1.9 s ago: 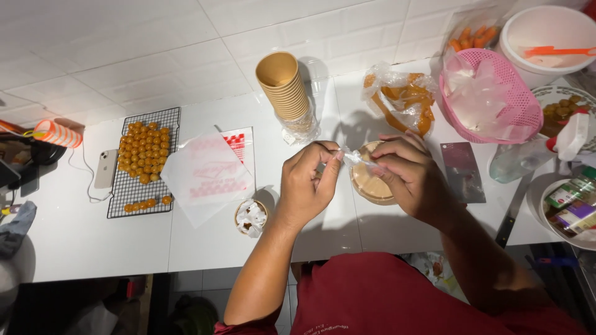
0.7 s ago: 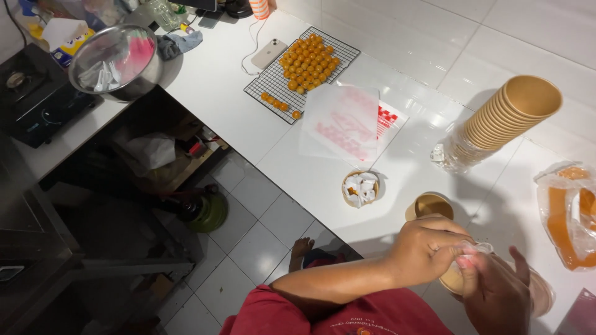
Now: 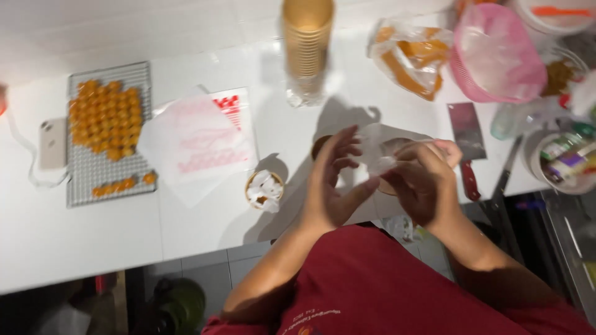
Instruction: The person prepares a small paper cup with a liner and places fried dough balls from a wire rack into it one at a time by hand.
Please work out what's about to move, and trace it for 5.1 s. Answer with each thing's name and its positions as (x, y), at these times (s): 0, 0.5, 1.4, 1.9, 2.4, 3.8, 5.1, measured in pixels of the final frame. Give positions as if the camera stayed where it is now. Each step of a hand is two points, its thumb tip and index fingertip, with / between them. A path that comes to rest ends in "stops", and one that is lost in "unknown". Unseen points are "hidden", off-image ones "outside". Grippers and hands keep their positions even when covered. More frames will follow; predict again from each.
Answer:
plastic sleeve of paper lids: (391, 167) (399, 180) (391, 191) (384, 196) (380, 199) (378, 198) (371, 207)
long black-handled knife: (507, 171) (507, 171) (456, 213) (317, 226) (300, 224) (301, 215) (297, 232)
left hand: (378, 174)/(360, 135) (326, 206)/(329, 204) (309, 221)/(302, 226) (295, 231)/(294, 228) (293, 232)/(294, 233) (295, 226)/(292, 230) (293, 223)/(295, 225)
right hand: (381, 174)/(389, 178) (506, 172)/(508, 174) (434, 253)/(430, 251) (322, 272)/(323, 278) (306, 266)/(306, 277) (298, 259)/(302, 270) (291, 265)/(297, 278)

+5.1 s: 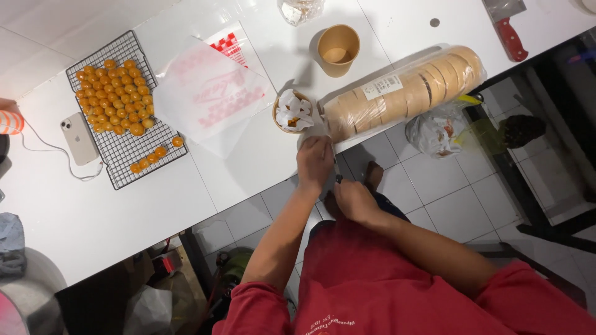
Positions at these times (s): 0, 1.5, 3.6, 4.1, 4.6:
plastic sleeve of paper lids: (402, 95) outside outside outside outside
long black-handled knife: (332, 154) outside stops
round brown paper lid: hidden hidden outside outside (415, 48)
left hand: (325, 140)/(327, 142) outside outside unknown
right hand: (335, 185)/(343, 196) (428, 37)/outside outside outside (428, 36)/(424, 26)

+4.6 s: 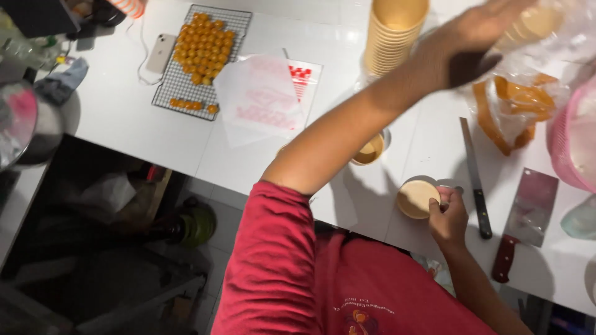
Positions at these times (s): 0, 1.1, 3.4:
plastic sleeve of paper lids: (531, 28) (454, 138) (454, 138)
stack of translucent sheets: (258, 98) (242, 104) (280, 69)
left hand: (523, 64)/(542, 19) (217, 134)/(219, 140) (179, 83)/(230, 91)
right hand: (434, 200)/(439, 190) (311, 189)/(312, 192) (296, 125)/(294, 142)

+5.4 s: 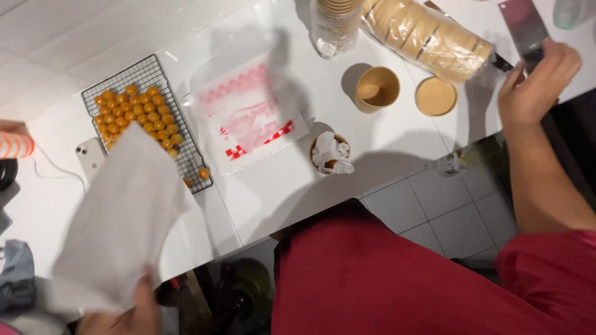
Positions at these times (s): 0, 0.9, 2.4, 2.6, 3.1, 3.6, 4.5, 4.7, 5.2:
long black-handled knife: (489, 54) (489, 54) (489, 54) (489, 54) hidden hidden (90, 274) (87, 273) (80, 276)
clear plastic sheet: (121, 219) (258, 169) (219, 249) (219, 250) (195, 252) (122, 252) (93, 282) stops
left hand: (146, 271)/(130, 292) (274, 208)/(270, 201) (201, 275)/(190, 269) (203, 281)/(190, 277) (177, 275)/(168, 283) (126, 283)/(121, 295) (80, 277)/(63, 271) (81, 274)/(64, 265) (84, 272)/(66, 261)
right hand: (531, 65)/(546, 39) (348, 157)/(342, 145) (554, 73)/(557, 59) (537, 66)/(539, 54) unknown

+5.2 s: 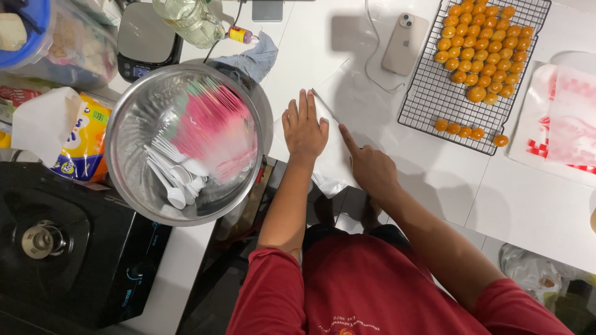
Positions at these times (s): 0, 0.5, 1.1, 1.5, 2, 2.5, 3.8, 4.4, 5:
long black-handled knife: (337, 123) (341, 127) (347, 131) (340, 122) (344, 125) (355, 146) (391, 159) (360, 125) (335, 93)
clear plastic sheet: (331, 135) (331, 135) (334, 132) (327, 135) (325, 134) (328, 134) (335, 124) (330, 120) (317, 123)
left hand: (322, 120)/(310, 96) (322, 122)/(310, 96) (318, 119)/(312, 90) (306, 104)/(319, 93) (307, 102)/(314, 96) (307, 103)/(314, 95) (321, 131)/(319, 101) (335, 104)/(328, 84) (321, 89)/(324, 71)
right hand: (354, 157)/(342, 127) (359, 163)/(346, 133) (365, 166)/(352, 137) (361, 158)/(348, 130) (365, 164)/(350, 134) (376, 184)/(361, 153) (398, 185)/(400, 176) (362, 151)/(366, 158) (331, 136)/(335, 102)

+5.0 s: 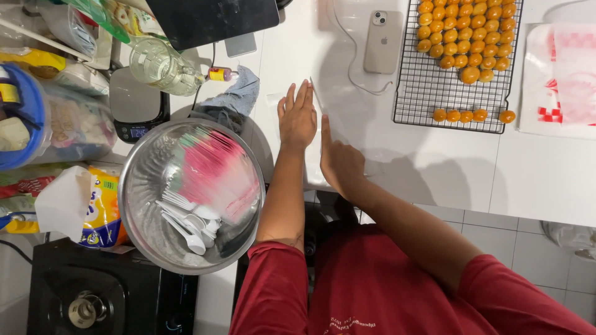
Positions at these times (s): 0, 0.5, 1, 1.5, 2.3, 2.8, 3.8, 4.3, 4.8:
long black-handled knife: (323, 114) (324, 116) (329, 123) (341, 121) (460, 172) (470, 169) (497, 161) stops
clear plastic sheet: (315, 140) (314, 142) (316, 143) (318, 144) (324, 135) (321, 155) (318, 142) (305, 144) (305, 144)
cut piece of clear plastic liner: hidden hidden hidden hidden hidden (351, 139) (556, 115) (579, 213) (588, 201)
left hand: (311, 107)/(309, 88) (311, 107)/(311, 87) (312, 108)/(314, 86) (315, 108)/(311, 88) (314, 102)/(311, 94) (316, 108)/(307, 107) (284, 90)/(270, 81) (560, 207)/(551, 191) outside/(575, 188)
right hand: (329, 154)/(326, 119) (330, 156)/(327, 120) (335, 164)/(331, 127) (343, 161)/(341, 126) (463, 190)/(445, 169) (320, 103)/(314, 96) outside outside outside

